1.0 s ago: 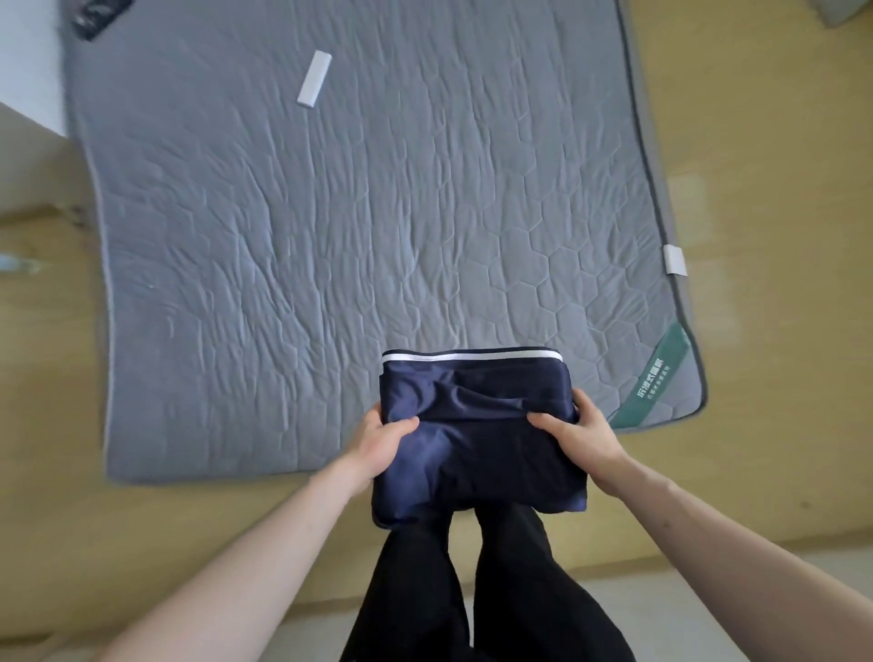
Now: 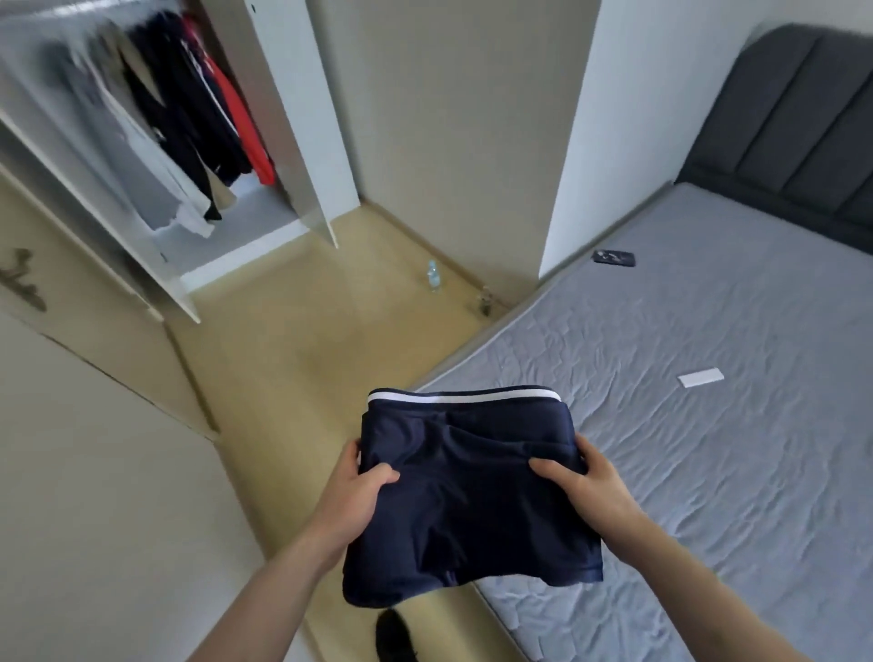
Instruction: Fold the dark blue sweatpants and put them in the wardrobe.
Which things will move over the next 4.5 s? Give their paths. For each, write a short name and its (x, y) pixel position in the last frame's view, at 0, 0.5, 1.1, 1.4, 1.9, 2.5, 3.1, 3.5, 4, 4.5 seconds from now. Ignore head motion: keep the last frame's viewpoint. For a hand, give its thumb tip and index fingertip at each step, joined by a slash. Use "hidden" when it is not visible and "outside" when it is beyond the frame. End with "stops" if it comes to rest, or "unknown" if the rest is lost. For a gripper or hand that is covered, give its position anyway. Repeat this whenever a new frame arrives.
folded dark blue sweatpants: (471, 489) (301, 340) (212, 202) (171, 163) (133, 102) (139, 44) outside outside outside outside
left hand: (395, 473)/(389, 450) (229, 326)/(225, 310) (139, 187)/(127, 183) (100, 149)/(89, 142) (62, 76)/(59, 77) (86, 30)/(71, 19) outside outside outside outside
right hand: (533, 459)/(541, 441) (340, 300)/(355, 293) (239, 156)/(248, 155) (193, 121)/(204, 125) (152, 65)/(161, 68) (152, 5)/(159, 6) outside outside outside outside

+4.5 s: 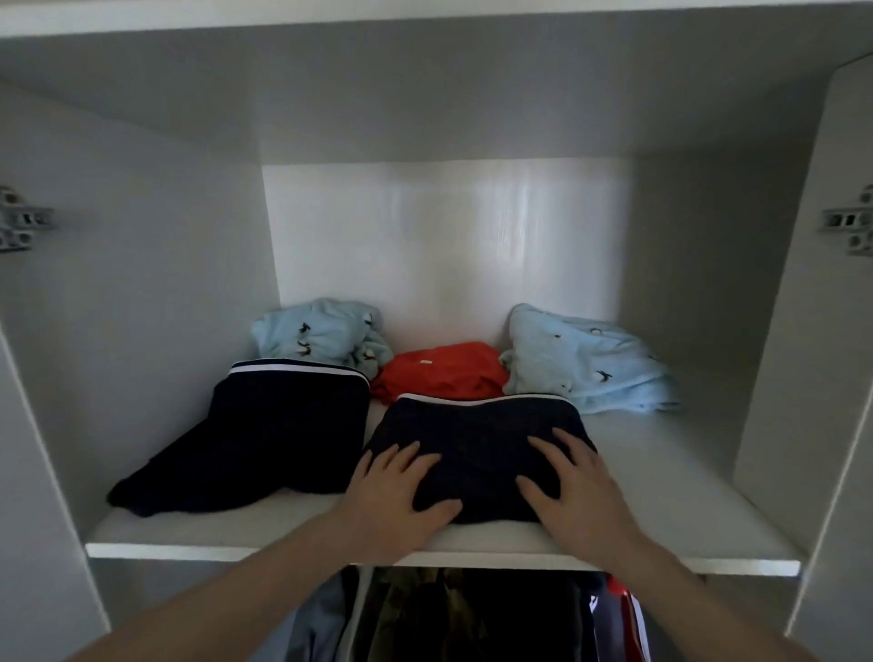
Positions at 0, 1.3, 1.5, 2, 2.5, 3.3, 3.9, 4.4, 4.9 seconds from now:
folded dark blue sweatpants: (480, 455) (482, 430) (482, 430) (482, 430) (482, 430) (482, 430) (482, 430) (482, 430) hidden
white wardrobe door: (27, 532) (27, 532) (27, 532) outside outside (67, 612) (196, 521) (151, 521) outside
white wardrobe door: (846, 573) (846, 573) (846, 573) (846, 573) (846, 573) (846, 573) outside (850, 504) (621, 474)
left hand: (457, 501)/(441, 447) outside/(278, 606) outside unknown
right hand: (517, 479)/(529, 434) (425, 657)/(448, 560) outside unknown

